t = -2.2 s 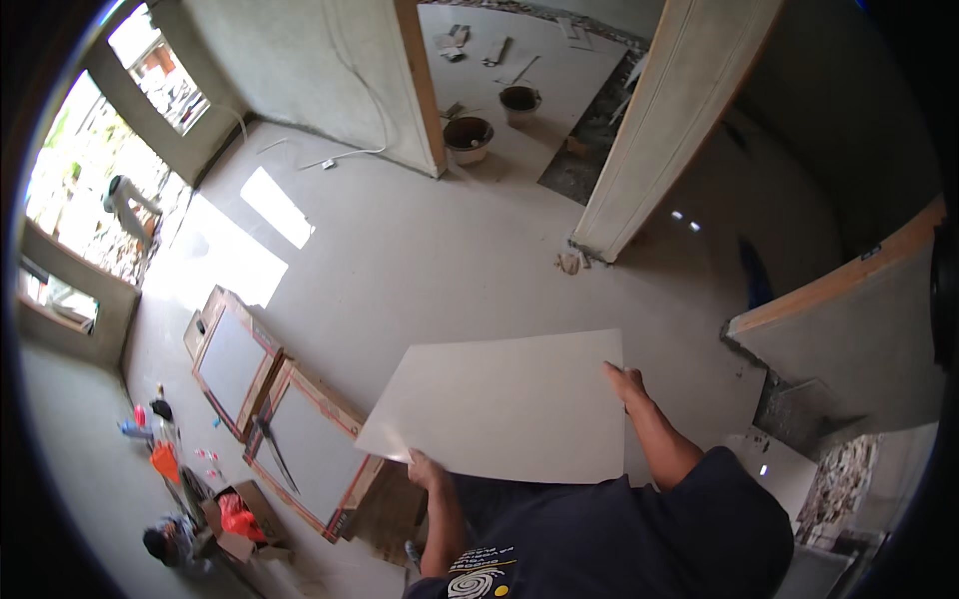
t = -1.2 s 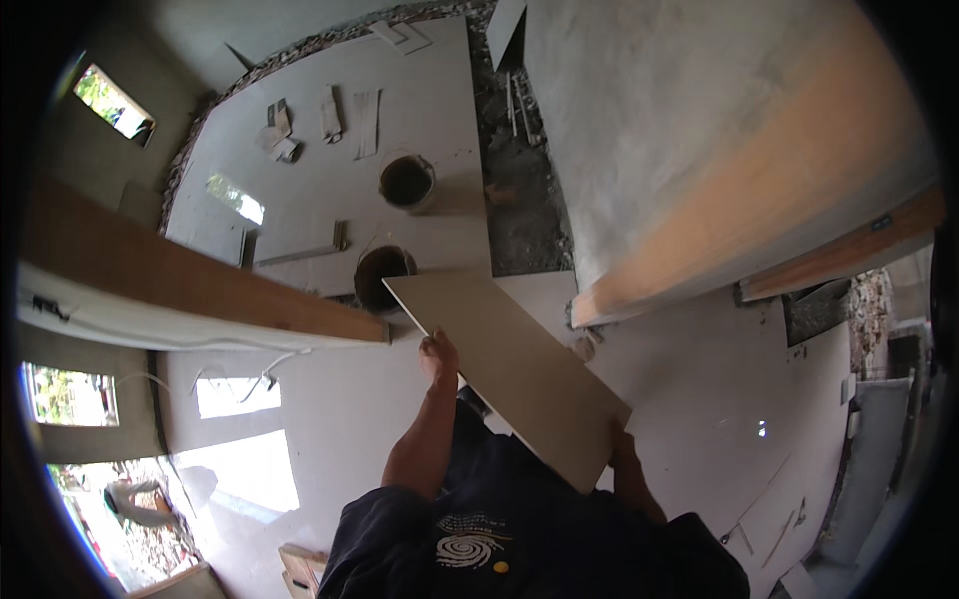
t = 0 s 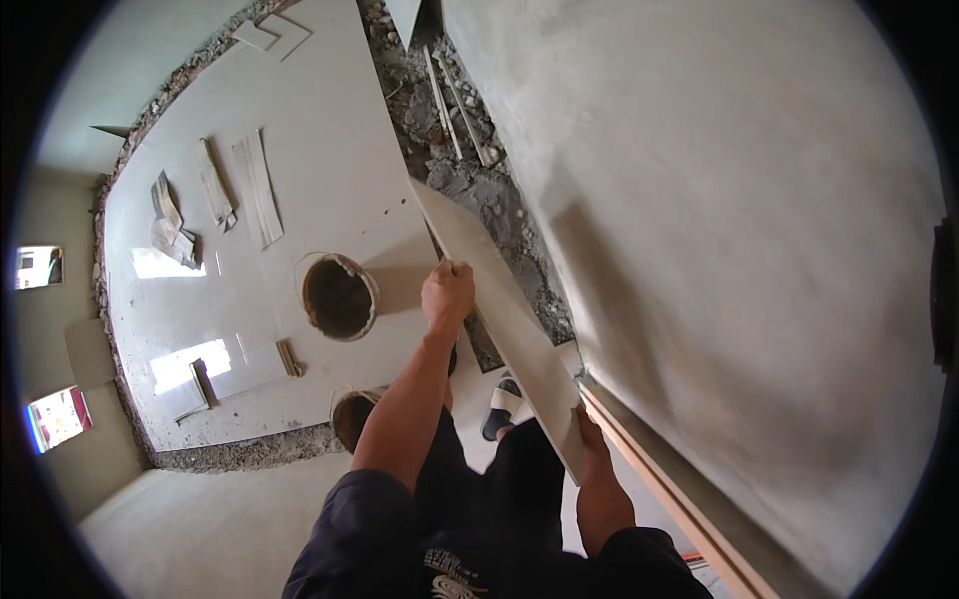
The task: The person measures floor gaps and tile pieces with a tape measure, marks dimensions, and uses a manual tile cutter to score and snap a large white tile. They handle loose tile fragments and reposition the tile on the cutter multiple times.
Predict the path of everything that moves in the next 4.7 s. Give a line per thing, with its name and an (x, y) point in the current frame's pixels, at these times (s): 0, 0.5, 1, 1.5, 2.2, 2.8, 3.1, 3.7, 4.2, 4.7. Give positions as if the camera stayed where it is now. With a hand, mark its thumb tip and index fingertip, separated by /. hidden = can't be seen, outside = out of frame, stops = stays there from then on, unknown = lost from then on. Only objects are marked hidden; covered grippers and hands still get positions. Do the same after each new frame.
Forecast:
rectangular white tile: (502, 322) (529, 268) (550, 291) (559, 263) (570, 265) (560, 236) stops
left hand: (464, 268)/(456, 279) (512, 202)/(504, 210) (537, 214)/(529, 222) (521, 277)/(518, 274) (429, 430)/(414, 452) (453, 455)/(451, 467) (439, 436)/(436, 442) (395, 424)/(405, 434) (329, 411)/(348, 436) (323, 305)/(324, 305)
right hand: (576, 406)/(575, 418) (562, 350)/(560, 371) (576, 329)/(574, 346) (586, 327)/(593, 331) (584, 339)/(598, 341) (608, 361)/(617, 356) (629, 378)/(635, 371) (597, 350)/(603, 350) (561, 332)/(568, 330) (522, 166)/(535, 175)

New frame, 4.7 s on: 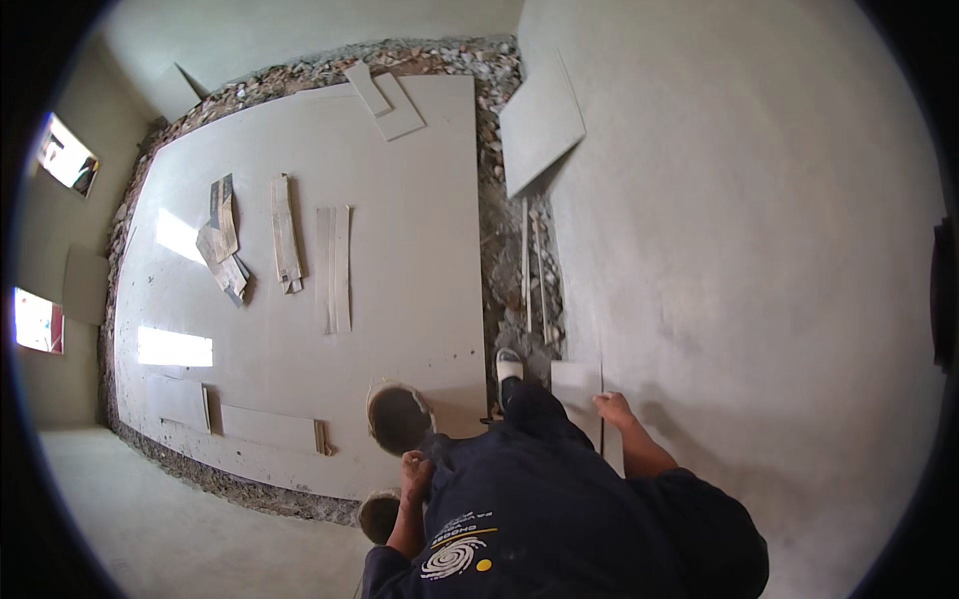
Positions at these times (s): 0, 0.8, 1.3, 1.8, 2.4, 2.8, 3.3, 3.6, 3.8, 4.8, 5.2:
wide white tile: (541, 126) (541, 126) (541, 126) (542, 120) (544, 125) (537, 123) (522, 120) (522, 86) (515, 66) (407, 12) (397, 20)
left hand: (426, 460)/(422, 456) (390, 268)/(378, 271) (340, 200)/(338, 204) (311, 199)/(309, 207) (348, 100)/(344, 109) (358, 84)/(355, 90) (346, 98)/(343, 107) (358, 112)/(358, 122) (366, 104)/(365, 114) (474, 69)/(483, 73) (503, 47)/(512, 47)
right hand: (594, 397)/(598, 400) (556, 205)/(563, 215) (572, 169)/(573, 168) (568, 99)/(580, 110) (562, 108)/(575, 109) (556, 110)/(568, 112) (529, 99)/(537, 106) (530, 70)/(540, 74) (523, 52)/(534, 56) outside (411, 2)/(415, 1)

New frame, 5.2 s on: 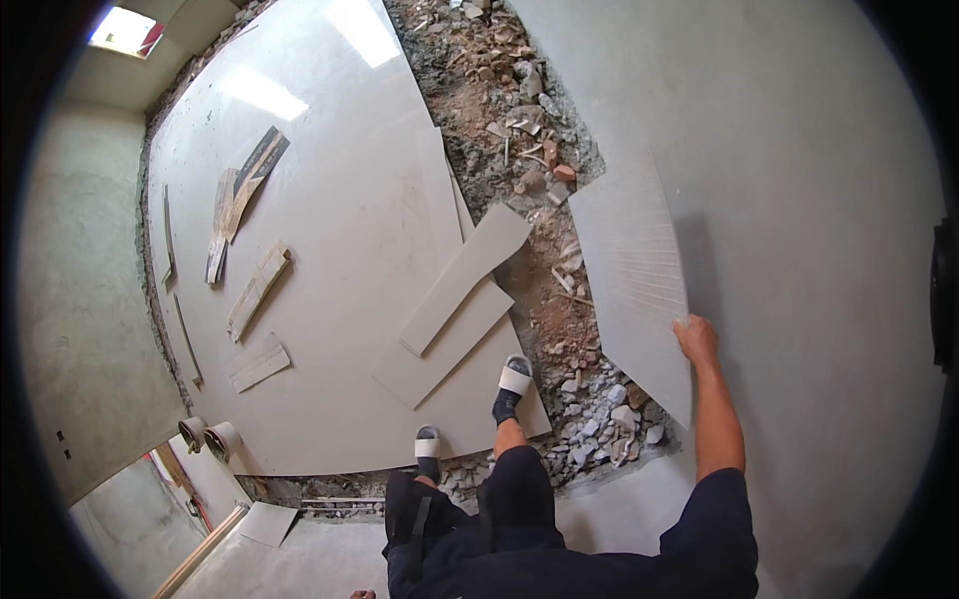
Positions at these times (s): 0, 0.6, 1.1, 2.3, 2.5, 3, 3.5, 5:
wide white tile: (632, 285) (652, 271) (653, 281) hidden hidden hidden hidden hidden
left hand: (367, 586)/(372, 593) (375, 567)/(381, 575) (395, 568)/(389, 562) (349, 561)/(353, 552) (320, 551)/(332, 543) (305, 528)/(319, 522) (280, 542)/(287, 540) (239, 531)/(242, 535)
right hand: (676, 323)/(686, 324) (707, 307)/(728, 307) (641, 362)/(650, 370) (345, 377)/(362, 369) (300, 350)/(298, 338) (177, 447)/(181, 439) (204, 368)/(205, 363) (224, 434)/(227, 422)

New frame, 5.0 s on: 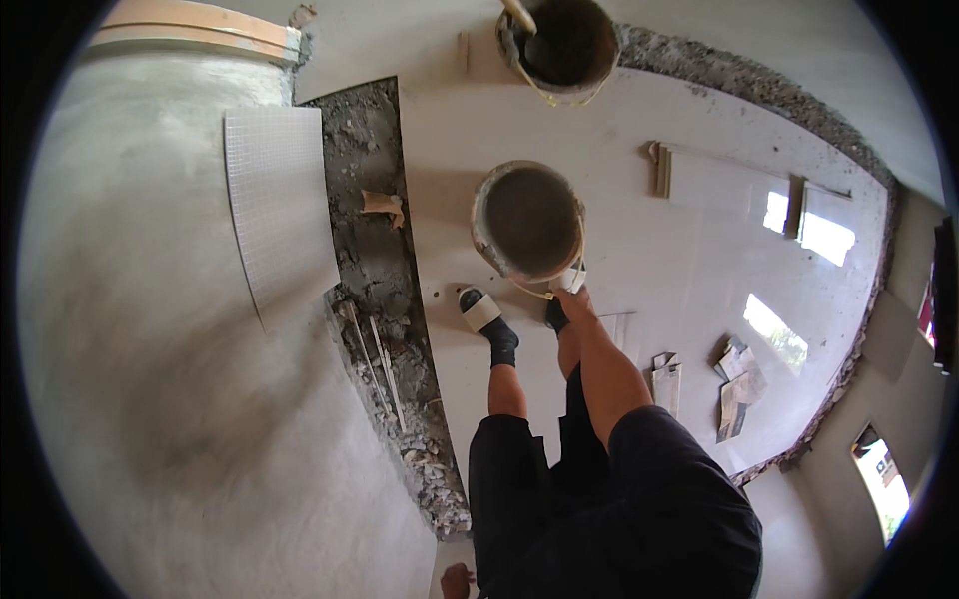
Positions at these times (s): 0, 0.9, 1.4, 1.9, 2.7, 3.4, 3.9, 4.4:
mortar bucket with wire handle: (529, 222) (683, 271) (701, 267) (705, 289) hidden hidden hidden hidden
left hand: (467, 568)/(465, 571) (467, 539)/(469, 539) (447, 528)/(451, 527) (478, 515)/(477, 514) (262, 144)/(271, 141) (254, 24)/(255, 32) unknown
right hand: (553, 287)/(570, 286) (680, 280)/(684, 293) (704, 288)/(710, 294) (698, 240)/(704, 226) (572, 52)/(581, 56) unknown

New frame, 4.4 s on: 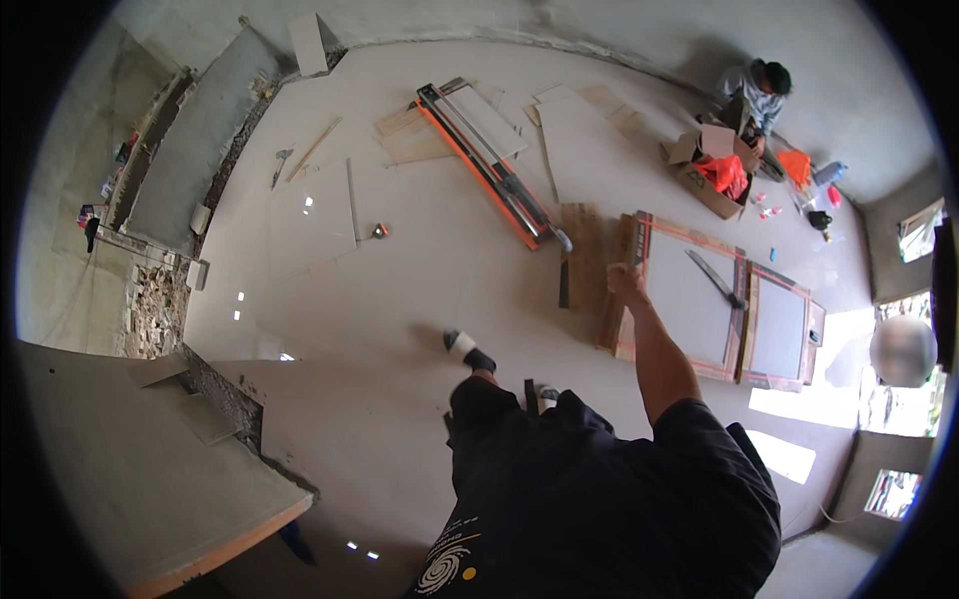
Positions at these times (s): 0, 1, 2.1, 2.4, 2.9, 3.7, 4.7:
cut white tile piece: (485, 120) (485, 120) (478, 121) (482, 123) (489, 119) (550, 127) (560, 146)
left hand: (457, 528)/(455, 531) (334, 223)/(335, 233) (486, 125)/(483, 127) (487, 127)/(477, 128) (486, 126)/(481, 137) (540, 141)/(541, 154) (471, 100)/(472, 103)
right hand: (608, 274)/(606, 278) (536, 204)/(539, 205) (529, 157)/(522, 165) (535, 146)/(529, 154) (540, 134)/(534, 144) (587, 190)/(583, 197) (594, 203)/(592, 226)

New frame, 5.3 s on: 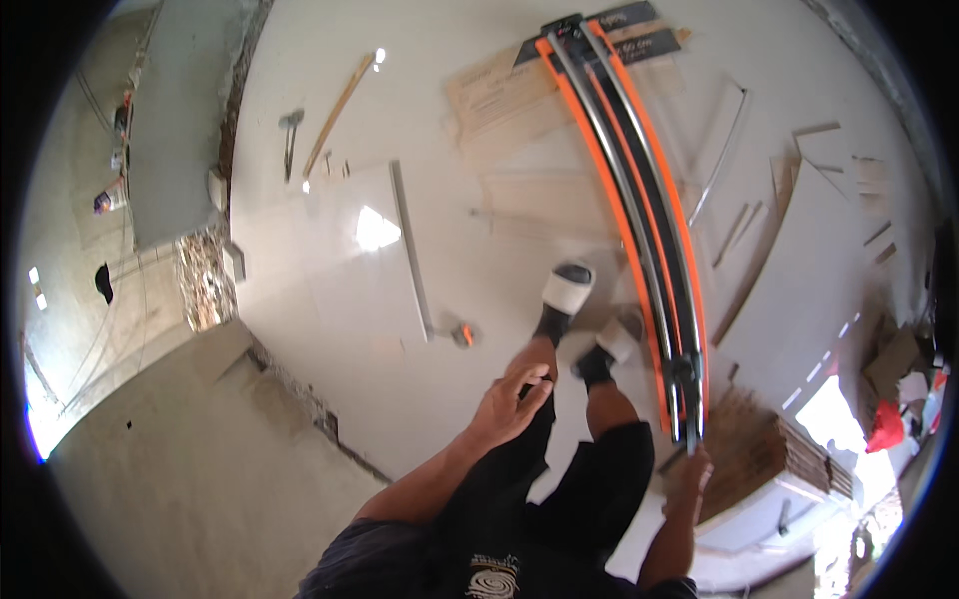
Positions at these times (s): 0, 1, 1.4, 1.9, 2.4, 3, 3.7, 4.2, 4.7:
orange and black tape measure: (463, 334) (475, 336) (497, 373) (501, 373) (491, 529) (387, 554) outside outside outside
left hand: (547, 388)/(542, 371) (486, 343)/(480, 341) (510, 385)/(503, 384) (519, 367)/(506, 374) (521, 531)/(488, 495) (395, 579)/(403, 549) outside outside outside
right hand: (695, 449)/(693, 454) (522, 447)/(526, 441) (541, 441)/(551, 437) (559, 441)/(563, 436) (502, 489)/(525, 478) (382, 592)/(382, 567) outside outside outside

